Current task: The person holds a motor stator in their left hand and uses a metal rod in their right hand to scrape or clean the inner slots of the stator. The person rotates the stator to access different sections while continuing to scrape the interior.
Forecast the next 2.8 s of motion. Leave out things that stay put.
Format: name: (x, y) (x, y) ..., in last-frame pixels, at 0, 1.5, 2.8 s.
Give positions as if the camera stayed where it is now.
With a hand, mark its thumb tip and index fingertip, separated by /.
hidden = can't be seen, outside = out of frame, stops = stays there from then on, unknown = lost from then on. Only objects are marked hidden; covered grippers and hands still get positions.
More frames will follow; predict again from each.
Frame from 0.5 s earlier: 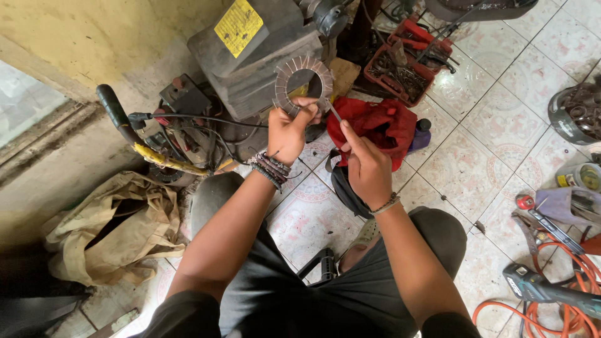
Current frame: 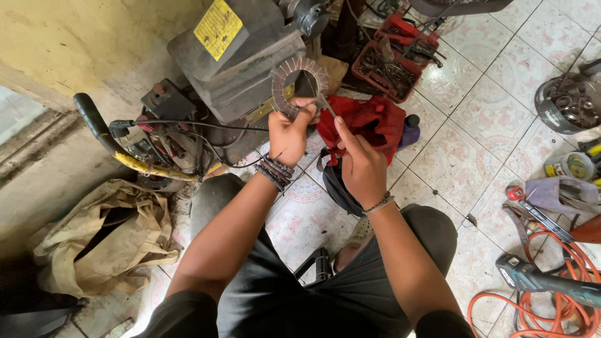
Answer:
slotted metal stator ring: (300, 86) (301, 91) (309, 95)
left hand: (313, 105)/(316, 101) (313, 110)/(317, 106) (322, 114)/(327, 113)

